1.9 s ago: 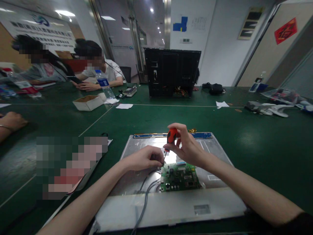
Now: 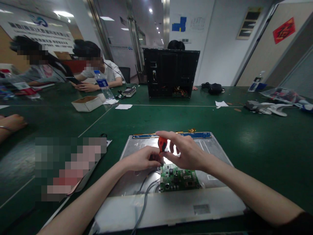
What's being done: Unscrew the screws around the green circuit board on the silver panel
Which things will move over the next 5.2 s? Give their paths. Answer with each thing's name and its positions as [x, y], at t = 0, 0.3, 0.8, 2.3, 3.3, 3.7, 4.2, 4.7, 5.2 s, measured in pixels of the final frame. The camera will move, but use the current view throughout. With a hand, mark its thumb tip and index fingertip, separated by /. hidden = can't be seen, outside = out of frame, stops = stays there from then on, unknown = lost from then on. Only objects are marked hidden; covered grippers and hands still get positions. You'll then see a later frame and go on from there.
right hand: [165, 152]/[157, 136] [167, 151]/[158, 135] [166, 151]/[158, 136] [169, 151]/[160, 138] [166, 152]/[157, 137] [165, 151]/[159, 140] [168, 150]/[160, 138] [167, 152]/[158, 139] [165, 152]/[161, 141]

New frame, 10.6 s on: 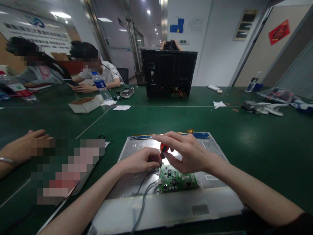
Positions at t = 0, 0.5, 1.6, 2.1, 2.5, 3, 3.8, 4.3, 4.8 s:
right hand: [166, 154]/[153, 140] [166, 154]/[155, 142] [163, 158]/[156, 147] [163, 157]/[157, 148] [166, 155]/[155, 145] [165, 154]/[153, 141] [166, 153]/[155, 138] [162, 156]/[161, 147] [163, 154]/[162, 141]

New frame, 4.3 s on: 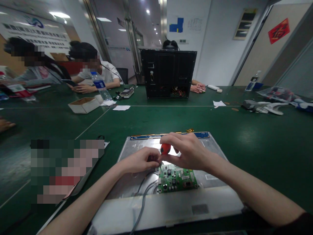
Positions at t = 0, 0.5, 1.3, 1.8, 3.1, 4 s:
right hand: [161, 156]/[161, 147] [162, 154]/[162, 141] [164, 154]/[157, 138] [162, 155]/[159, 145] [165, 152]/[155, 141] [163, 155]/[160, 147]

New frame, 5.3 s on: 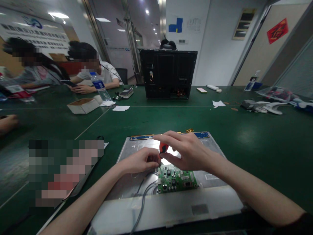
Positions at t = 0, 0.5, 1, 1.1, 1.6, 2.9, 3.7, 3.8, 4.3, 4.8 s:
right hand: [163, 154]/[154, 141] [162, 154]/[158, 143] [166, 153]/[156, 139] [165, 153]/[156, 141] [165, 153]/[156, 140] [161, 157]/[161, 145] [162, 154]/[160, 146] [161, 155]/[160, 146] [164, 152]/[160, 143] [156, 148]/[162, 145]

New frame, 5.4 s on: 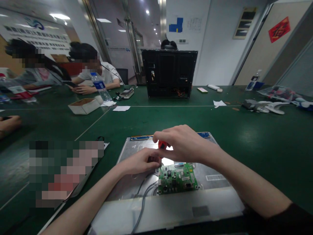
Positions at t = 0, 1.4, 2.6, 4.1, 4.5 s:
right hand: [154, 152]/[159, 146] [159, 156]/[158, 147] [164, 154]/[156, 146] [160, 159]/[161, 151] [163, 154]/[159, 147]

